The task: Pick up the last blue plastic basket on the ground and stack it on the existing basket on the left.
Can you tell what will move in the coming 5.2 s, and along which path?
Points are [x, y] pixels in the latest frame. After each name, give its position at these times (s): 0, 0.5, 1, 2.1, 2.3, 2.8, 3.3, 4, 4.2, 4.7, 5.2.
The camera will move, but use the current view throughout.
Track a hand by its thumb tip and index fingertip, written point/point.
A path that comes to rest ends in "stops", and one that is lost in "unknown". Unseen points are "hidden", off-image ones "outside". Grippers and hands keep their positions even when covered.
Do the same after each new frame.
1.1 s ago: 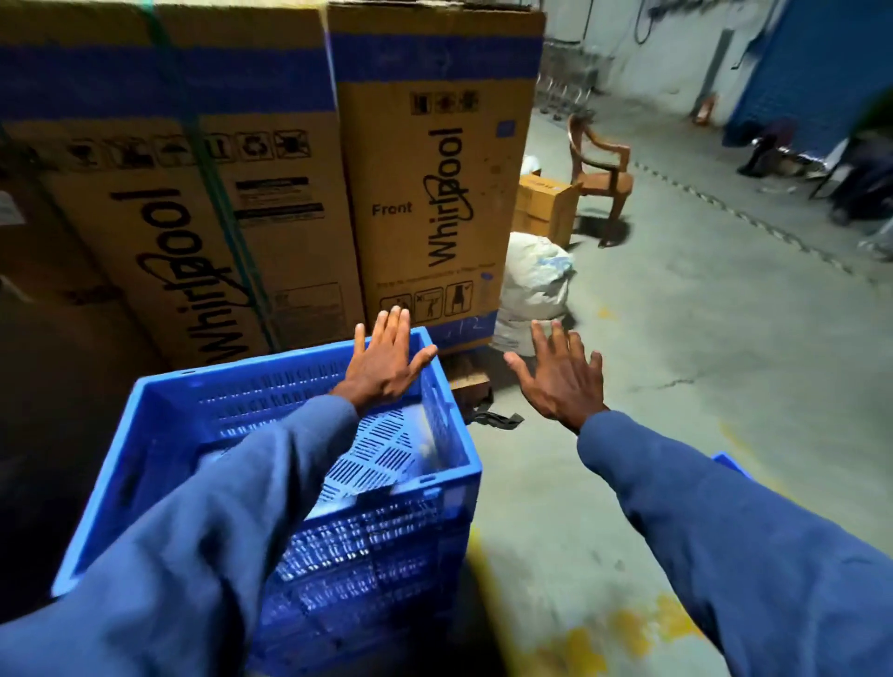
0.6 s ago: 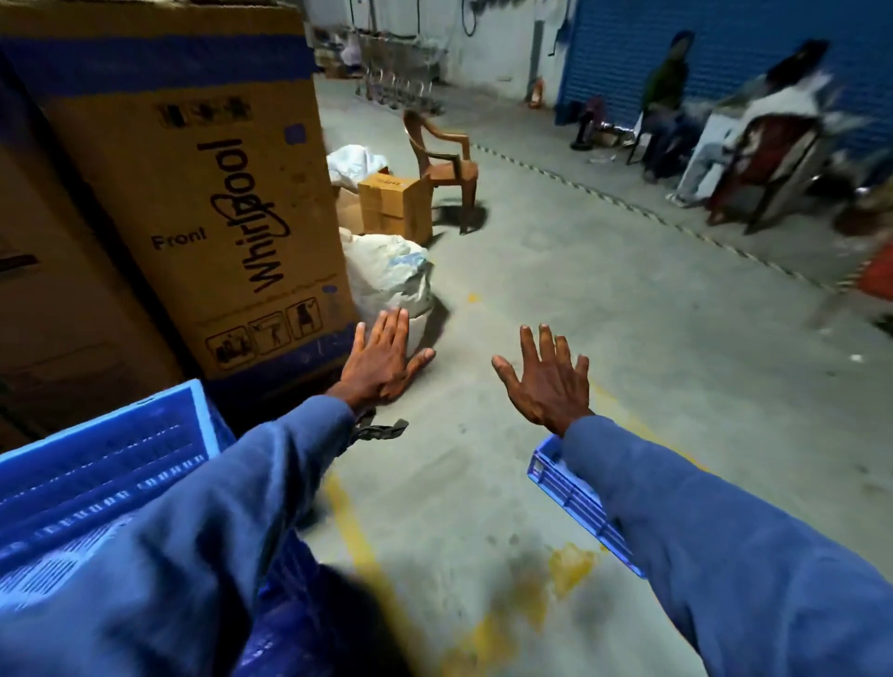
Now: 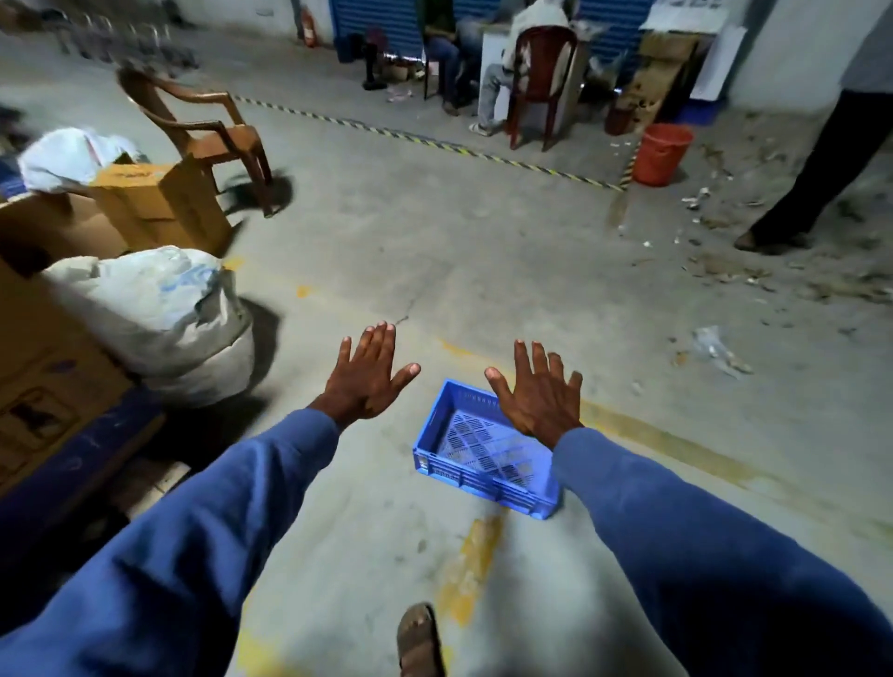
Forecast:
blue plastic basket: [488, 449] [488, 449] [488, 449] [493, 381] [492, 353] [449, 313] [292, 333] outside outside hidden hidden
left hand: [415, 366]/[389, 327] [466, 356]/[449, 337] [461, 425]/[444, 420] [419, 326]/[421, 345] [406, 296]/[408, 314] [316, 256]/[325, 276] [17, 317]/[33, 337] unknown
right hand: [493, 370]/[521, 343] [538, 360]/[561, 364] [536, 438]/[556, 439] [591, 361]/[577, 384] [595, 322]/[583, 350] [556, 250]/[552, 277] [404, 216]/[410, 251] outside outside outside outside

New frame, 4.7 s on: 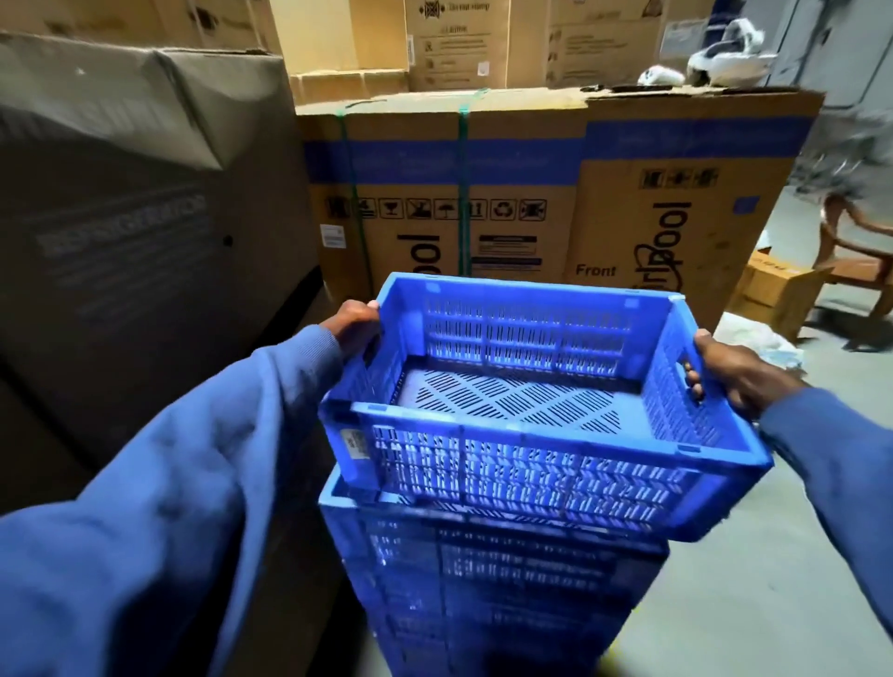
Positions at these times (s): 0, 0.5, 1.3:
blue plastic basket: [533, 402] [498, 411] [497, 409]
left hand: [373, 321]/[381, 338] [342, 335]/[347, 344] [349, 327]/[358, 345]
right hand: [696, 330]/[682, 364] [663, 335]/[650, 371] [660, 337]/[649, 370]

